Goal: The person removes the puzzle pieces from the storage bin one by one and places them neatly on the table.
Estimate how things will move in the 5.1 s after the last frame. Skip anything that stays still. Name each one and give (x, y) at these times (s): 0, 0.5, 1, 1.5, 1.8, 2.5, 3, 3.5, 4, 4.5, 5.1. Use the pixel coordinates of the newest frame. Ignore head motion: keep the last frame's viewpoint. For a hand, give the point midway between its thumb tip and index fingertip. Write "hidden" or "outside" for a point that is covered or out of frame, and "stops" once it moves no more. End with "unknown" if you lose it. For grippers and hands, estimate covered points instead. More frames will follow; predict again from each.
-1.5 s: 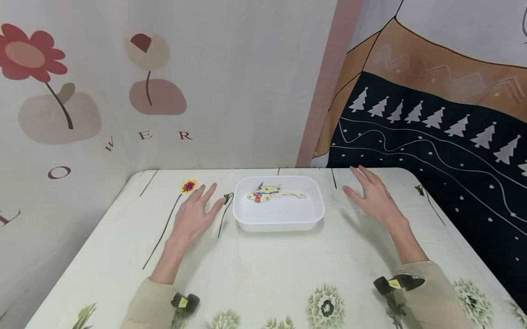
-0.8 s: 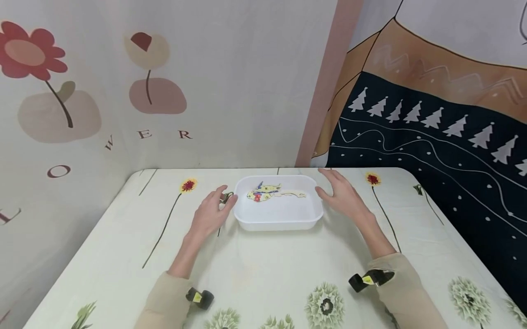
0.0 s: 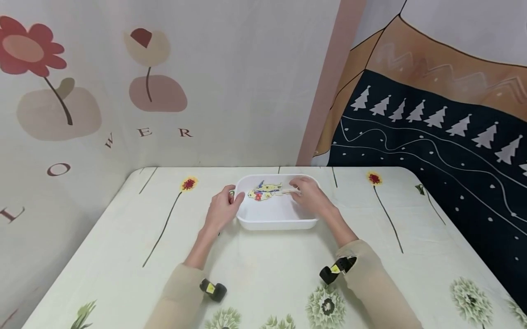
curved purple puzzle piece: (287, 190) (288, 191) (286, 190) (289, 182) (296, 175) (323, 171) (330, 183) (332, 187) (334, 190) stops
right hand: (284, 189) (285, 194) (285, 192) (286, 185) (292, 181) (318, 176) (327, 187) (329, 190) (330, 193) (333, 187) (323, 176)

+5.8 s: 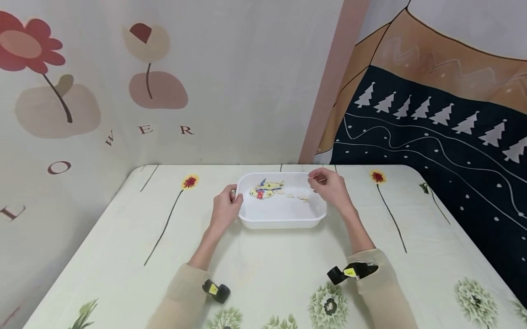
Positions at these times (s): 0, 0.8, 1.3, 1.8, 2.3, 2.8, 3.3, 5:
small pink-purple puzzle piece: (291, 196) (291, 196) (291, 196) (291, 196) (291, 193) (292, 188) (308, 178) (348, 192)
right hand: (303, 178) (290, 192) (290, 197) (287, 200) (286, 190) (288, 185) (300, 176) (345, 191)

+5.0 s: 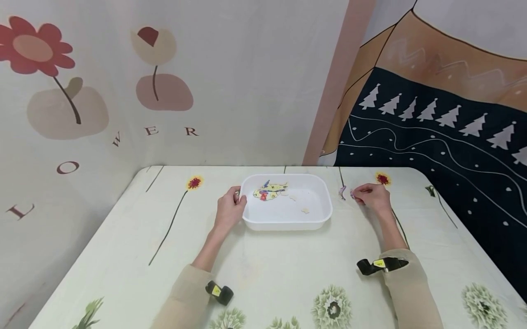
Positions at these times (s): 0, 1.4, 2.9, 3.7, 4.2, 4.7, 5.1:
small pinkish puzzle piece: (306, 211) (306, 211) hidden (293, 207) (296, 202) (306, 191) (318, 187)
right hand: (349, 193) (342, 177) (294, 208) (284, 203) (285, 196) (298, 186) (311, 183)

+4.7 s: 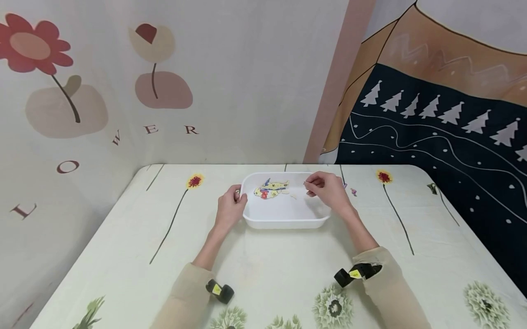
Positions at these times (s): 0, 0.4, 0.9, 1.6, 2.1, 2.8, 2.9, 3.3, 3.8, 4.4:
small pinkish puzzle piece: (307, 189) (319, 185) (334, 182) (359, 189) (364, 191) stops
right hand: (299, 184) (312, 181) (328, 177) (353, 184) (360, 192) (364, 186) (363, 184) (357, 178) (338, 176) (310, 180)

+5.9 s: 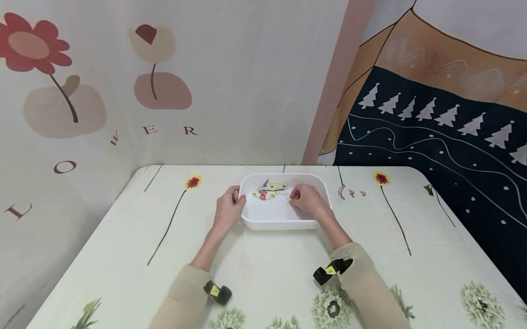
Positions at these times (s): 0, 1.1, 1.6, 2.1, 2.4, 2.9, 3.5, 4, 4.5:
small yellowish puzzle piece: (290, 198) (286, 196) (285, 195) (286, 190) (292, 185) (312, 177) (343, 174) (365, 183) (371, 194)
right hand: (284, 201) (281, 199) (278, 194) (279, 191) (286, 184) (308, 178) (338, 171) (360, 179) (369, 191)

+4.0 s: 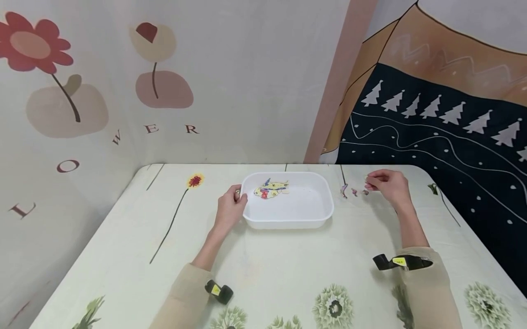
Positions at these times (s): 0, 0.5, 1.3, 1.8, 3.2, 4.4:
small yellowish puzzle piece: (367, 182) (374, 193) stops
right hand: (362, 177) (372, 190) (376, 189) (371, 180) (315, 179) (278, 193)

